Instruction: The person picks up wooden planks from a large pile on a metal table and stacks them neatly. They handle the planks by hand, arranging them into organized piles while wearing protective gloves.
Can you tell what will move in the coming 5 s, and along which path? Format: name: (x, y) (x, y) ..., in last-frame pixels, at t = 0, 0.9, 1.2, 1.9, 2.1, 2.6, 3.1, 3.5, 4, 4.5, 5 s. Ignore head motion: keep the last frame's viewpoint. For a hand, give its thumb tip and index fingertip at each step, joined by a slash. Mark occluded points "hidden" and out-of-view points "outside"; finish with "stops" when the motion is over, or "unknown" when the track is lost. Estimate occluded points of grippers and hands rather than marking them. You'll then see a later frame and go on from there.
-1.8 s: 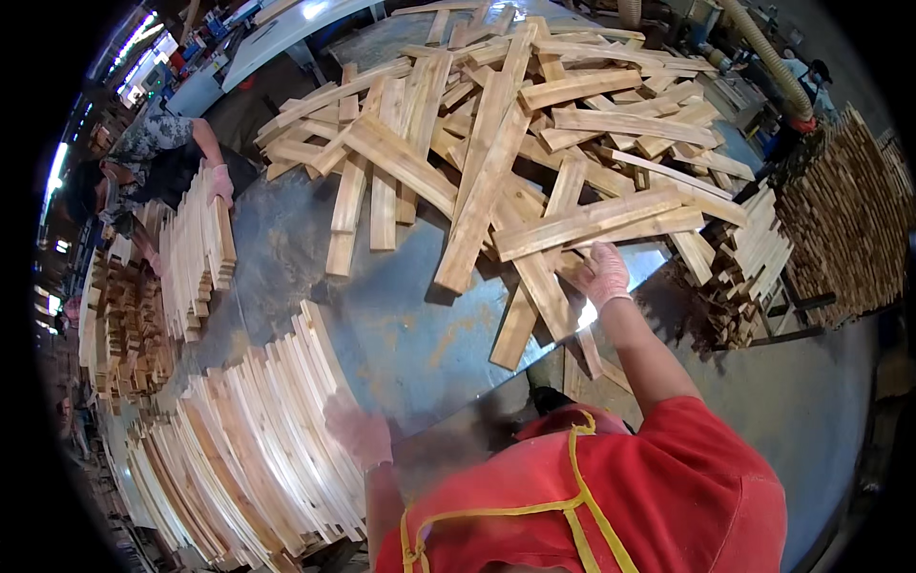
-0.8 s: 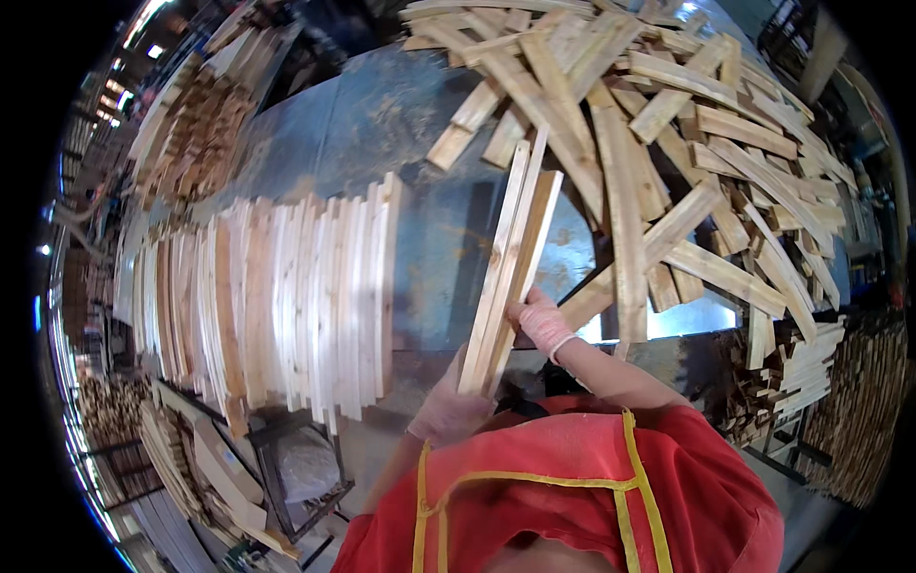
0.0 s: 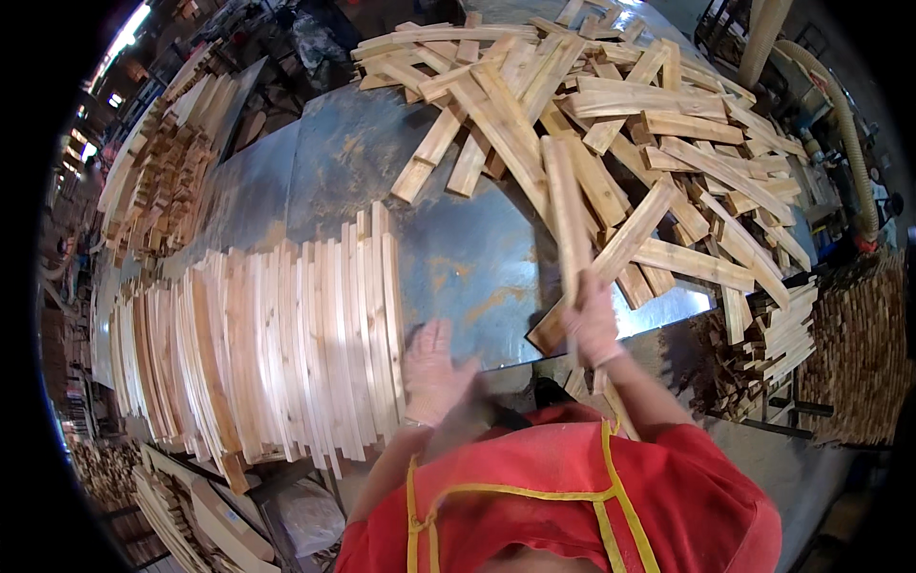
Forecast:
yellowish wooden plank: (568, 222) (489, 239) (436, 296) (406, 319) (406, 319) hidden hidden hidden hidden hidden hidden
tan wooden plank: (504, 143) (504, 143) (504, 143) (455, 203) (468, 189) (458, 216) (453, 313) (437, 306) hidden hidden hidden
orange-tinted wooden plank: hidden hidden hidden (478, 260) (483, 250) (458, 259) (441, 320) (410, 315) hidden hidden hidden
knotty yellowish plank: hidden (543, 153) (543, 153) (543, 153) (576, 117) (555, 122) stops
light brown wooden plank: (613, 258) (613, 258) (613, 258) (613, 258) (613, 258) (613, 258) (565, 285) (434, 308) hidden hidden hidden
knotty wooden plank: (690, 262) (690, 262) (690, 262) (690, 262) (690, 262) (690, 262) (690, 262) (690, 262) (556, 235) (437, 284) (434, 312)
wide tan plank: hidden hidden hidden hidden hidden (628, 126) (628, 126) (628, 126) (628, 126) (600, 141) (585, 181)
left hand: (470, 360)/(439, 320) (453, 360)/(419, 337) (459, 358)/(440, 340) (487, 326)/(440, 298) (491, 323)/(449, 285) (483, 300)/(441, 256) (478, 398)/(457, 361) (455, 369)/(424, 344) (580, 301)/(542, 275) (445, 341)/(415, 308) (534, 352)/(508, 325)
right hand: (564, 310)/(581, 275) (487, 277)/(485, 267) (479, 358)/(472, 343) (526, 225)/(530, 220) (541, 149)/(540, 151) (546, 254)/(552, 239) (553, 291)/(565, 277) (485, 320)/(482, 302) (554, 241)/(552, 202) (578, 168)/(589, 157) (547, 326)/(547, 305)

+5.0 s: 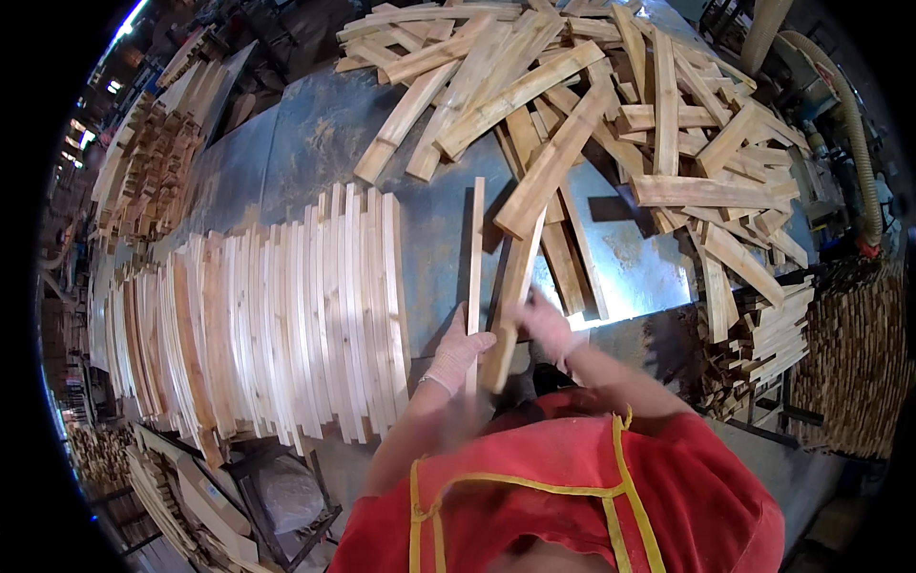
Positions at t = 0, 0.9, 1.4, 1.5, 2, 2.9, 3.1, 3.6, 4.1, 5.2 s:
wide tan plank: (551, 160) (535, 166) (415, 289) (423, 280) hidden hidden hidden hidden hidden hidden
thin pale plank: (584, 251) (584, 251) (584, 251) (577, 212) (425, 240) (438, 270) hidden hidden hidden hidden
orange-brown wooden plank: hidden (544, 164) (544, 164) (544, 164) (538, 160) (577, 206) (528, 210) (349, 297) (383, 289) (268, 289)
pale wooden plank: (666, 103) (666, 103) (666, 103) (666, 103) (666, 103) (664, 89) (658, 117) (472, 287) (370, 276) (313, 259)
bundle of pale planks: hidden hidden hidden hidden hidden hidden hidden hidden (410, 338) (375, 274)
left hand: (493, 338)/(470, 309) (433, 345)/(413, 307) (430, 347)/(406, 312) (435, 342)/(414, 304) (457, 323)/(434, 303) (529, 334)/(522, 308) (497, 326)/(489, 304) (349, 375)/(358, 352) (369, 371)/(357, 370) (348, 319)/(319, 318)
right hand: (502, 313)/(509, 290) (552, 134)/(556, 131) (515, 219)/(530, 193) (580, 227)/(592, 217) (518, 227)/(537, 197) (646, 144)/(664, 119) (647, 155)/(660, 128) (535, 239)/(508, 221) (428, 228)/(426, 215) (376, 370)/(374, 345)

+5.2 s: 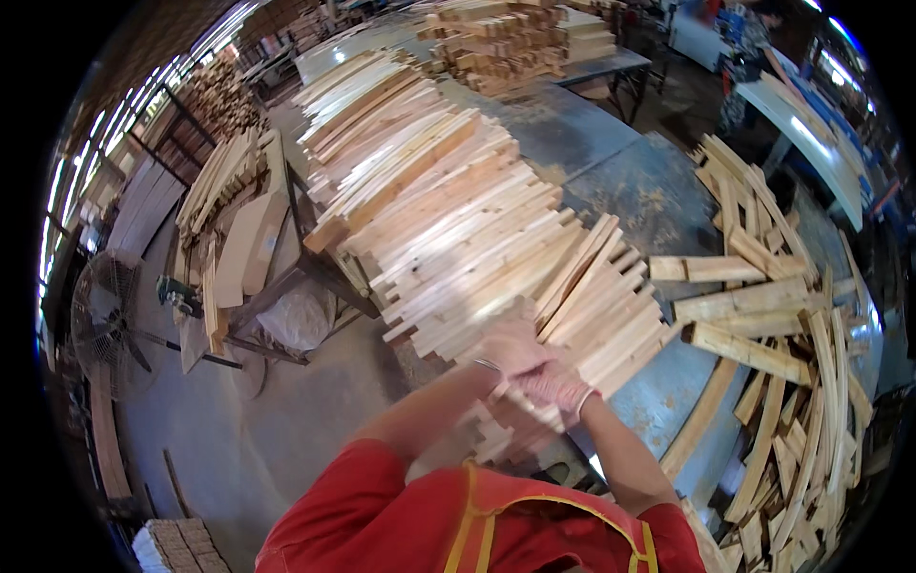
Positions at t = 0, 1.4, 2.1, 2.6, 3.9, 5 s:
bundle of pale planks: (587, 329) (592, 381) (645, 350) (569, 381) (581, 327) (584, 372)
left hand: (551, 335)/(532, 306) (483, 439)/(482, 434) (613, 350)/(579, 306) (508, 348)/(531, 311) (524, 360)/(518, 348) (348, 239)/(356, 235)
right hand: (518, 379)/(527, 361) (625, 398)/(648, 382) (689, 376)/(701, 355) (612, 415)/(637, 391) (526, 403)/(555, 364) (586, 409)/(622, 415)

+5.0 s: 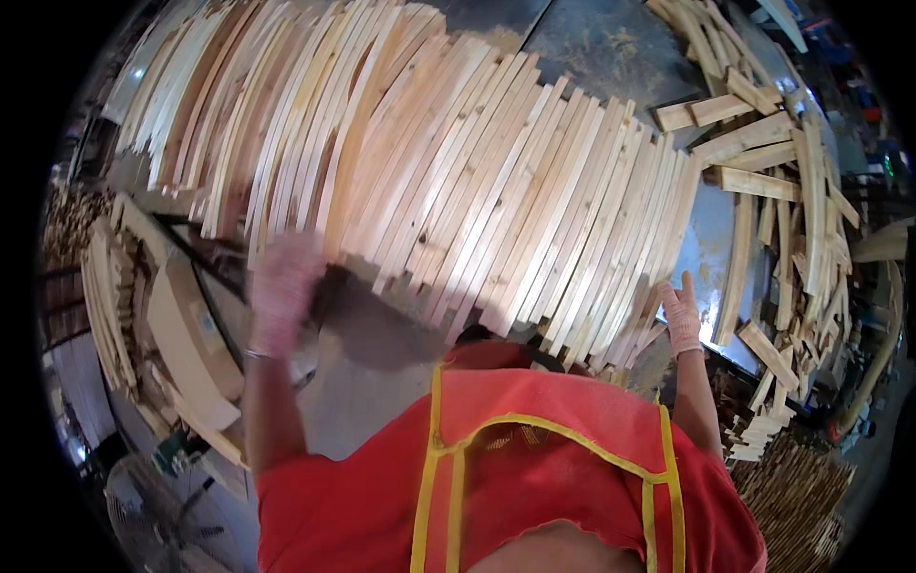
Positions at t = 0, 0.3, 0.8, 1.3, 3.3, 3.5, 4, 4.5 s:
bundle of pale planks: (630, 244) (551, 226) (591, 237) (584, 184) outside stops
wide pale plank: hidden hidden hidden hidden (728, 159) (665, 167) (514, 142) (593, 138)
long tan plank: (737, 269) (737, 269) (737, 269) (737, 269) (722, 198) (627, 165) (521, 189) (519, 191)
left hand: (307, 262)/(312, 248) (396, 290)/(409, 294) (535, 302)/(510, 267) (543, 246)/(511, 183) (553, 201)/(532, 173) (512, 234)/(487, 213) (357, 283)/(361, 294) (342, 257)/(357, 258)
right hand: (656, 285)/(679, 273) (636, 288)/(648, 267) (675, 258)/(679, 263) (668, 216)/(659, 212) (730, 186)/(729, 175) (637, 185)/(634, 179) (527, 205)/(526, 201) (576, 170)/(580, 165)

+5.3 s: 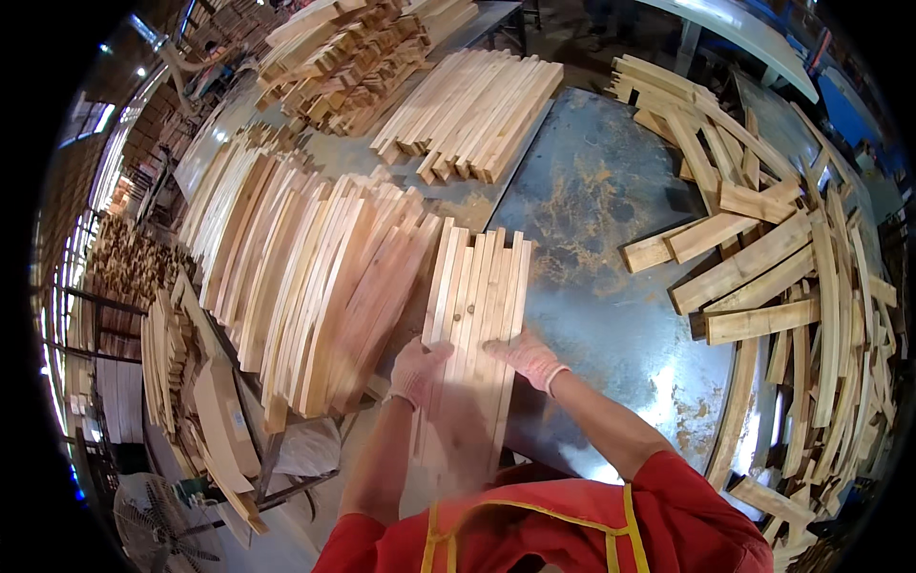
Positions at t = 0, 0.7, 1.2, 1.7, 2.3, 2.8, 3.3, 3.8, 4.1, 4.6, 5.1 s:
small bundle of planks: (472, 344) (556, 208) (555, 227) (567, 125) stops
long golden plank: hidden hidden (752, 287) (752, 287) (724, 320) (619, 341) (412, 305) (421, 300) (421, 300) hidden hidden
yellowish wooden plank: hidden hidden hidden hidden (806, 396) (702, 394) (628, 351) (479, 308) (468, 314) (410, 286) (419, 283)
light wooden plank: hidden hidden hidden hidden hidden hidden (625, 378) (680, 334) (692, 334) (517, 334) (436, 287)
left hand: (448, 347)/(433, 345) (501, 206)/(504, 178) (499, 301)/(483, 281) (523, 183)/(517, 160) (634, 374)/(654, 319) (559, 411)/(570, 391) (366, 378)/(364, 352) (441, 371)/(429, 334) (447, 365)/(441, 351) (380, 353)/(366, 323) (394, 360)/(380, 325)
right hand: (485, 346)/(507, 325) (588, 230)/(603, 187) (547, 296)/(570, 289) (567, 200)/(573, 186) (820, 423)/(801, 440) (729, 394)/(728, 386) (645, 352)/(650, 340) (490, 368)/(471, 355) (646, 362)/(692, 340) (491, 378)/(520, 350) (565, 367)/(572, 352)

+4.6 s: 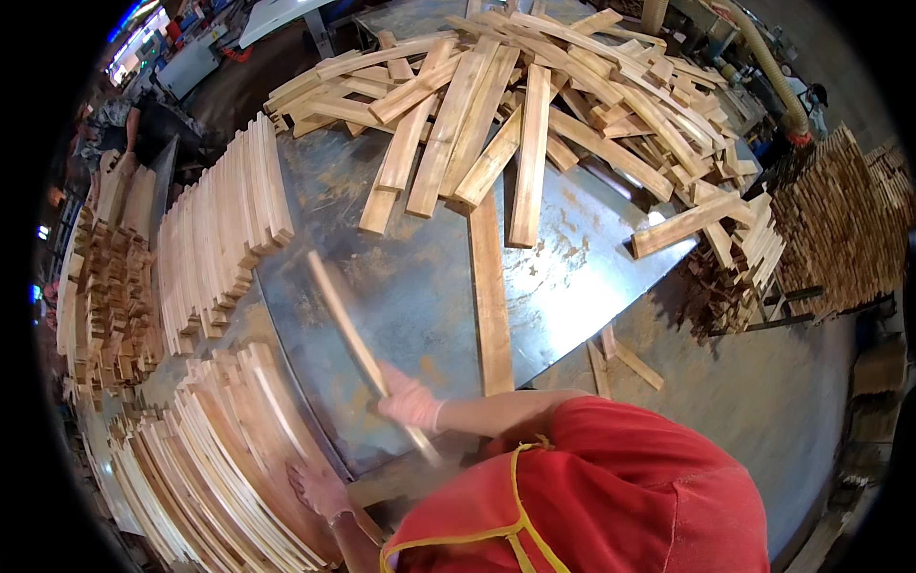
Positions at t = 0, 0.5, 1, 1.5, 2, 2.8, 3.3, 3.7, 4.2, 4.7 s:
light wooden plank: (365, 358) (296, 390) hidden hidden hidden hidden hidden hidden hidden hidden
brown wooden plank: (491, 294) (491, 294) (500, 257) (640, 227) (593, 234) (390, 345) (296, 386) hidden hidden hidden
short wooden plank: (687, 223) (687, 223) (685, 230) (653, 216) (593, 221) (390, 324) (304, 384) hidden hidden hidden
bunch of wide planks: hidden hidden hidden hidden hidden (458, 127) (458, 127) (450, 133) (465, 214) (485, 287)
left hand: (320, 471)/(290, 463) (334, 465)/(299, 455) (485, 324)/(453, 288) (612, 282)/(587, 263) (579, 322)/(555, 317) (448, 386)/(389, 374) (341, 418)/(305, 405) (390, 172)/(366, 168) (437, 277)/(462, 274) (487, 341)/(450, 311)
right hand: (379, 403)/(376, 365) (411, 340)/(406, 325) (678, 219)/(697, 239) (654, 265)/(634, 258) (702, 237)/(697, 207) (398, 358)/(402, 349) (500, 205)/(502, 205) (494, 138)/(487, 146) (509, 228)/(483, 244) (520, 287)/(517, 277)

